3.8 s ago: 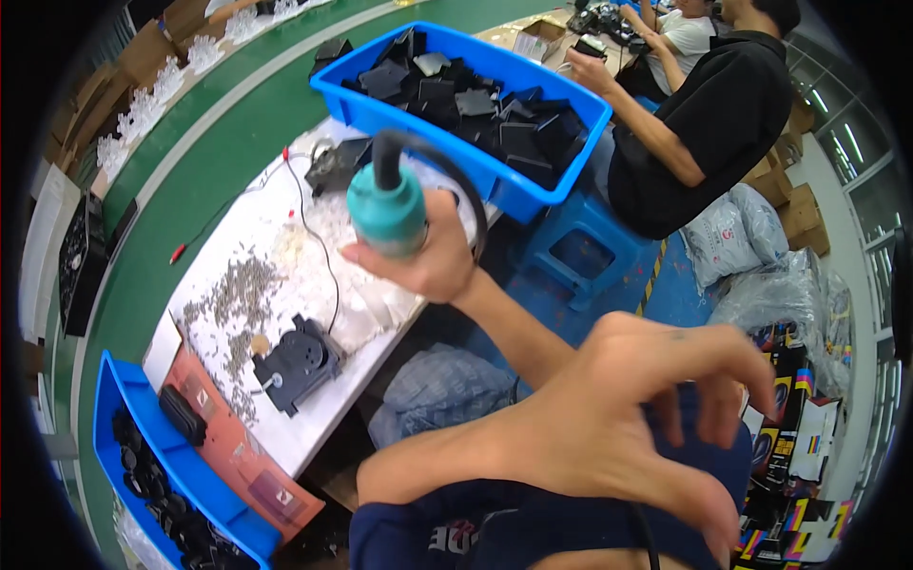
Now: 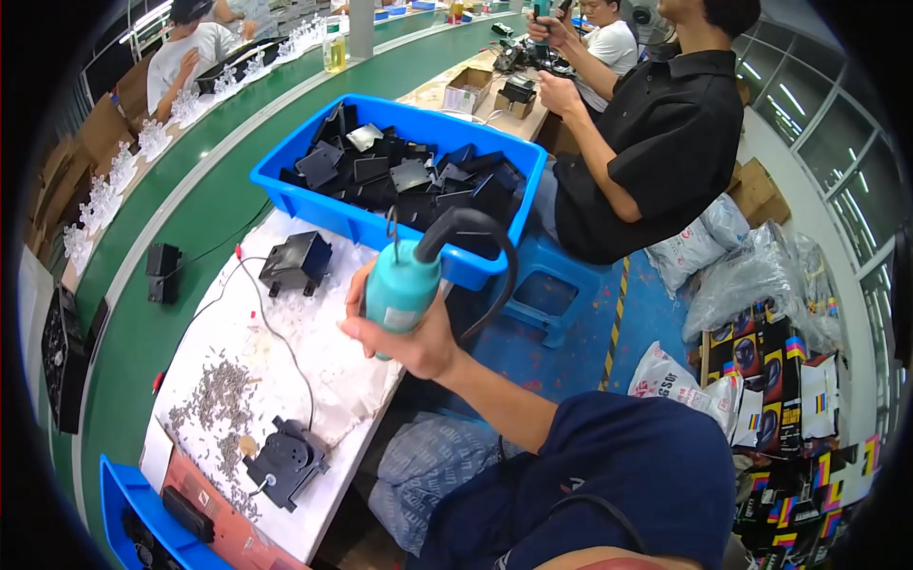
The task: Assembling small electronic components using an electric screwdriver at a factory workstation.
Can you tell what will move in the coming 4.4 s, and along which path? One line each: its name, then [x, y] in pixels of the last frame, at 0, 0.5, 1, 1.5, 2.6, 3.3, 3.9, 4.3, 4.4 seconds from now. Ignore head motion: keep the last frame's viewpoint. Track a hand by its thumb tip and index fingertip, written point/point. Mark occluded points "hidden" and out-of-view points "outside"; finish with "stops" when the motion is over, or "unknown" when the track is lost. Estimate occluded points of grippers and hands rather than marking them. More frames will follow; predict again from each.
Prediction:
teal electric screwdriver: [399, 292] [422, 283] [430, 288] [440, 271] [414, 294] [369, 336] [391, 299] [381, 299] [382, 303]
black wired module: [163, 272] [163, 272] [146, 310] [113, 329] hidden outside hidden hidden hidden
right hand: [345, 334]/[353, 299] [357, 328]/[362, 292] [377, 315]/[375, 284] [401, 263]/[395, 242] [364, 302]/[359, 283] [321, 358]/[315, 332] [353, 309]/[340, 284] [340, 327]/[324, 292] [342, 330]/[325, 295]

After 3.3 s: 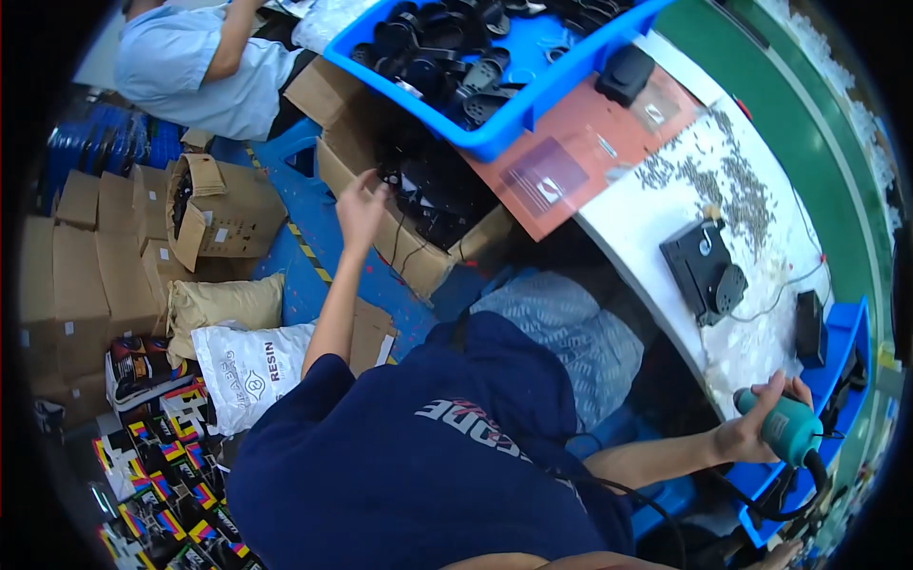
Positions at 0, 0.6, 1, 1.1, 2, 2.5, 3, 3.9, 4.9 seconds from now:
teal electric screwdriver: [780, 425] [792, 454] [797, 451] [796, 451] [780, 502] [777, 455] [782, 445] [840, 313] [847, 317]
small metal screw: hidden hidden hidden hidden hidden [704, 314] [704, 316] [812, 326] hidden
left hand: [393, 195]/[383, 176] [666, 238]/[688, 239] [682, 183]/[684, 160] [686, 181]/[683, 164] [684, 171]/[690, 163] [695, 292]/[708, 263] [695, 303]/[707, 272] [679, 324]/[714, 301] [672, 320]/[709, 297]
right hand: [783, 374]/[798, 376] [799, 421]/[813, 414] [797, 409]/[816, 402] [796, 409]/[815, 403] [791, 547]/[809, 531] [786, 557]/[819, 530] [795, 531]/[825, 499] [875, 266]/[880, 252] [850, 280]/[864, 278]

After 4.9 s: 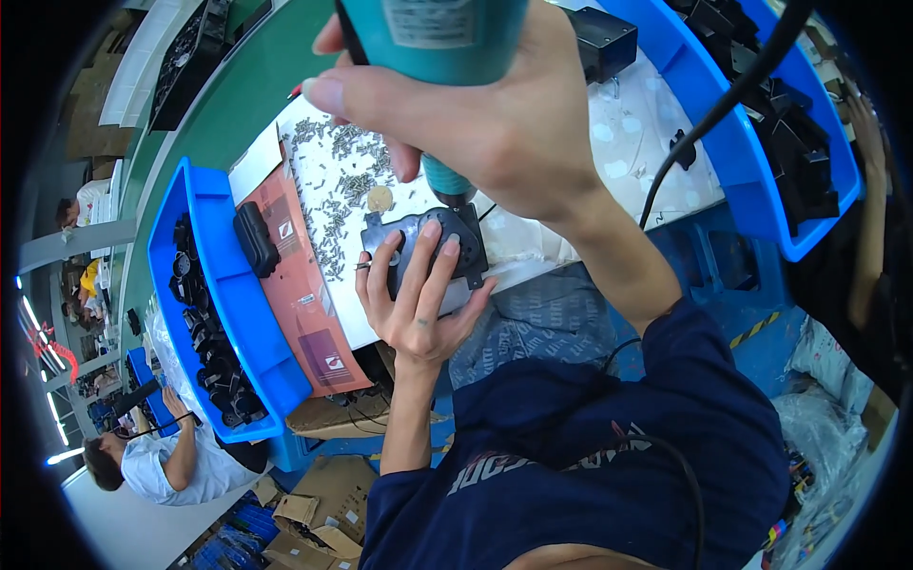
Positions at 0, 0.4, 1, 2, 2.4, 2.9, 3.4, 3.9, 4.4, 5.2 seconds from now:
teal electric screwdriver: [435, 57] [451, 70] [783, 155] [802, 374] [715, 360] [606, 359] [588, 409] [643, 365] [646, 363] [426, 315]
black wired module with round cover: [425, 249] [425, 249] [371, 141] [235, 111] [235, 111] [235, 111] hidden hidden hidden hidden
black wired module with white pulleys: [601, 43] [601, 43] [601, 43] [575, 50] [391, 264] [402, 260] stops
small white rubber ring: hidden hidden hidden hidden hidden hidden [229, 283] [207, 303] [408, 265] [398, 269]
left hand: [484, 275]/[453, 241] [478, 269]/[451, 237] [433, 152]/[416, 110] [555, 42]/[612, 34] [415, 275]/[325, 221] [217, 325]/[196, 303] [229, 285]/[226, 279] [205, 302]/[202, 296] [398, 254]/[400, 240] [358, 225]/[337, 180]
right hand: [333, 89]/[329, 38] [329, 151]/[341, 88] [832, 139]/[804, 100] [776, 355]/[788, 321] [748, 359]/[743, 324] [614, 345]/[612, 317] [570, 389]/[575, 354] [630, 352]/[631, 321] [578, 353]/[585, 321] [443, 313]/[390, 257]

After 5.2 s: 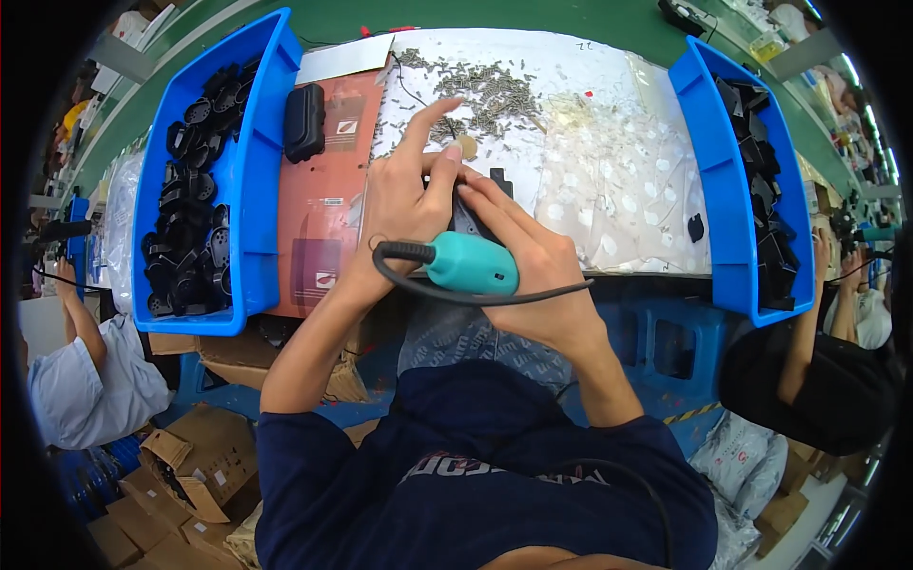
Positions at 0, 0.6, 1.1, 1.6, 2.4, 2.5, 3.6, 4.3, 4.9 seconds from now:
teal electric screwdriver: [471, 265] [632, 282] [614, 283] [630, 301] [627, 303] [630, 301] [777, 102] [677, 50] [671, 49]
black wired module with white pulleys: [468, 199] [468, 199] [468, 199] [468, 199] [463, 219] stops
black perforated plastic cover: hidden hidden [200, 187] [495, 226] [483, 224] [483, 225] [492, 219] stops
left hand: [453, 155]/[457, 109] [225, 183]/[216, 174] [216, 191]/[202, 182] [473, 254]/[505, 206] [478, 241]/[494, 202] [476, 242]/[494, 204] [512, 109]/[506, 92] [507, 107]/[516, 80] [517, 111]/[525, 75]
right hand: [482, 271]/[469, 197] [573, 276]/[584, 223] [559, 281]/[574, 239] [581, 295]/[602, 260] [589, 298]/[608, 267] [590, 295]/[610, 266] [741, 51]/[748, 8] [657, 17]/outside [630, 4]/outside

